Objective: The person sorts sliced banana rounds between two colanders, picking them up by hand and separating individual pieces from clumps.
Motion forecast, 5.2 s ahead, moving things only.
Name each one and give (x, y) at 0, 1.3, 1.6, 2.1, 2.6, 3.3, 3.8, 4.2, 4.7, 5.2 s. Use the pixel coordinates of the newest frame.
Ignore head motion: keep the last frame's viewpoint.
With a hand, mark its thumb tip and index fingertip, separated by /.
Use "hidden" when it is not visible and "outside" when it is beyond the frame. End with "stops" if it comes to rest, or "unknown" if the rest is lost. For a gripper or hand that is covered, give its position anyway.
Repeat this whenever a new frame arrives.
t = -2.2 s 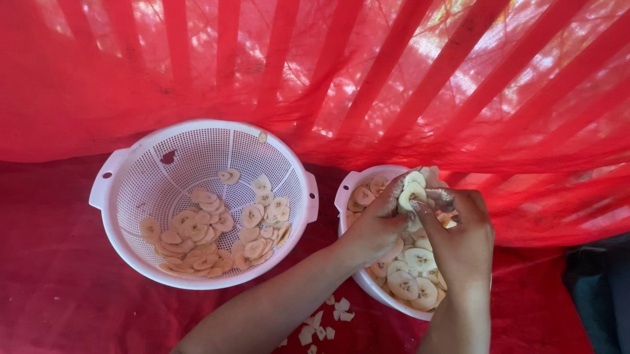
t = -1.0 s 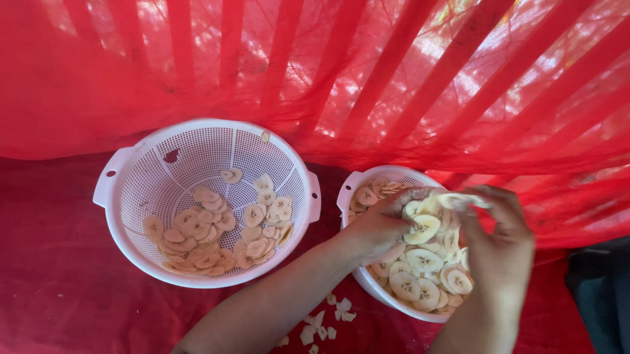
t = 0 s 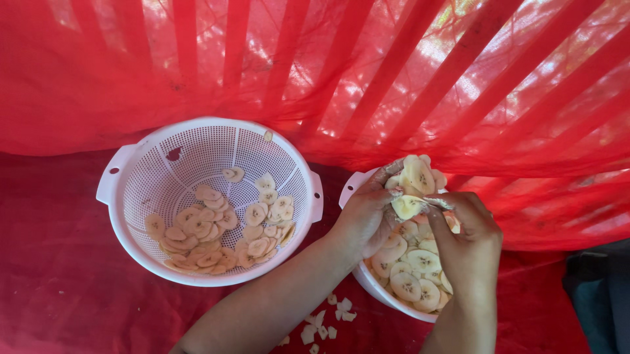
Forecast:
clump of banana slices: (414, 185) (412, 189) (417, 195) (414, 194) (409, 191) (416, 209) (421, 217) (410, 201) (410, 195) (405, 186)
left hand: (406, 184)/(421, 161) (406, 185)/(414, 170) (414, 192)/(423, 178) (411, 189)/(416, 178) (403, 188)/(411, 173) (414, 214)/(422, 187) (416, 223)/(433, 192) (399, 200)/(414, 172) (399, 193)/(411, 166) (391, 190)/(400, 159)
right hand: (429, 210)/(433, 197) (448, 203)/(458, 182) (431, 210)/(440, 182) (476, 194)/(477, 186) (475, 198)/(479, 189) (458, 200)/(467, 197) (454, 204)/(464, 182) (474, 200)/(478, 191) (440, 203)/(449, 196) (482, 197)/(487, 186)

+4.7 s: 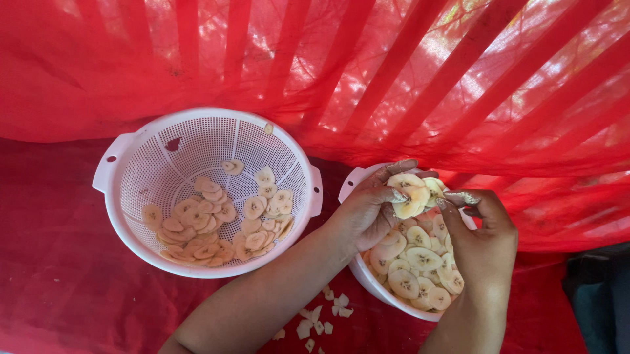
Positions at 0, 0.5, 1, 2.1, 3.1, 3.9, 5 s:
clump of banana slices: (413, 194) (408, 185) (408, 189) (407, 191) (413, 199) (412, 208) (410, 195)
left hand: (402, 191)/(415, 164) (394, 188)/(404, 157) (397, 185)/(407, 159) (407, 196)/(403, 161) (416, 211)/(412, 170) (415, 222)/(415, 176) (407, 194)/(411, 174)
right hand: (443, 202)/(452, 196) (485, 197)/(491, 186) (406, 214)/(423, 174) (460, 197)/(463, 181) (451, 203)/(458, 189) (431, 208)/(440, 195) (444, 207)/(450, 192)

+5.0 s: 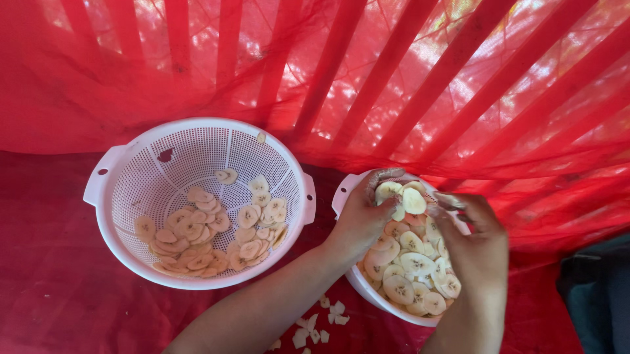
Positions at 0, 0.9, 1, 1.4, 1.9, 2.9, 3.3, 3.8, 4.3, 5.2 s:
clump of banana slices: (402, 199) (413, 208) (412, 209) (410, 206) (399, 195) (390, 202) (397, 209) (397, 208) (397, 213) (400, 221)
small banana scrap: hidden hidden hidden hidden hidden (386, 176) (393, 181) (387, 181) (386, 181) (389, 191)
left hand: (399, 198)/(403, 178) (422, 217)/(430, 202) (423, 222)/(432, 204) (417, 206)/(420, 200) (395, 185)/(406, 183) (386, 180)/(397, 183) (390, 188)/(401, 185) (386, 182)/(402, 181) (387, 188)/(401, 186) (389, 197)/(401, 191)
right hand: (435, 210)/(441, 196) (436, 212)/(441, 206) (434, 214)/(438, 206) (437, 214)/(442, 205) (461, 206)/(464, 200) (459, 202)/(462, 194) (399, 217)/(405, 189) (445, 202)/(453, 187) (411, 220)/(415, 197) (407, 223)/(410, 205)

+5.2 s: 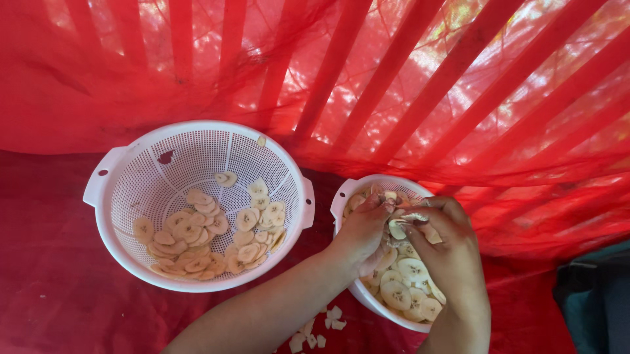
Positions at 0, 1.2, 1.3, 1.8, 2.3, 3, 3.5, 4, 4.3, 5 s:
clump of banana slices: (196, 218) (196, 218) (196, 218) (196, 218) (212, 226) (238, 189) (414, 221) (411, 220) (409, 223) (391, 198)
small banana scrap: (390, 196) (378, 176) (374, 177) hidden hidden hidden hidden hidden hidden hidden
left hand: (389, 202)/(401, 196) (370, 166)/(376, 162) (365, 171)/(360, 152) (319, 248)/(328, 223) (202, 253)/(214, 203) (236, 187)/(242, 168) (415, 209)/(427, 205) (410, 206)/(423, 202) (409, 205)/(420, 202) (376, 178)/(398, 181)
right hand: (407, 228)/(410, 210) (441, 224)/(450, 212) (428, 232)/(447, 213) (412, 232)/(424, 215) (421, 229)/(432, 217) (427, 223)/(437, 209) (426, 222)/(434, 196) (425, 223)/(433, 196) (425, 224)/(434, 199) (437, 223)/(440, 203)

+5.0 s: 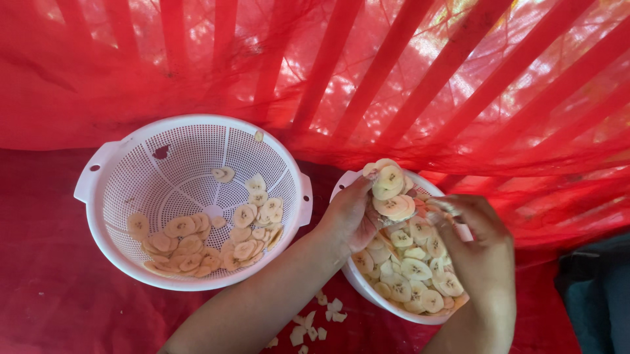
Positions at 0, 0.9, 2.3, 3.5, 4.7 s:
clump of banana slices: (391, 191) (409, 205) (407, 223) (402, 209) (403, 215)
left hand: (375, 170)/(398, 173) (402, 192)/(417, 182) (405, 203)/(418, 199) (396, 193)/(408, 188) (408, 204)/(417, 197)
right hand: (437, 216)/(441, 195) (435, 200)/(442, 180) (411, 225)/(419, 201) (466, 218)/(470, 201) (424, 218)/(431, 199)

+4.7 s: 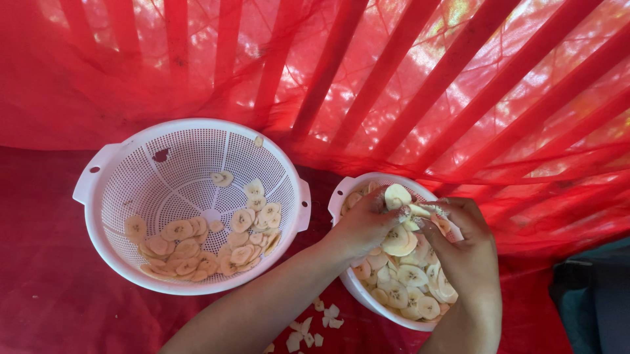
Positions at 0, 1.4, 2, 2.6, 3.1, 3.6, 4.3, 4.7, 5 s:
clump of banana slices: (401, 220) (399, 218) (411, 253) (396, 229) (396, 231) (381, 249) (389, 263) stops
round banana slice: hidden hidden hidden (402, 201) (409, 204) (436, 207) (423, 213) stops
left hand: (406, 209)/(414, 202) (404, 219)/(409, 200) (418, 243)/(425, 240) (401, 214)/(412, 210) (408, 214)/(416, 215) (405, 212)/(407, 209) (413, 231)/(420, 213) (416, 232)/(425, 208) (413, 224)/(420, 210)
right hand: (422, 223)/(429, 204) (454, 230)/(464, 208) (441, 224)/(444, 212) (413, 236)/(419, 220) (459, 224)/(469, 211) (443, 219)/(452, 204) (429, 223)/(437, 204) stops

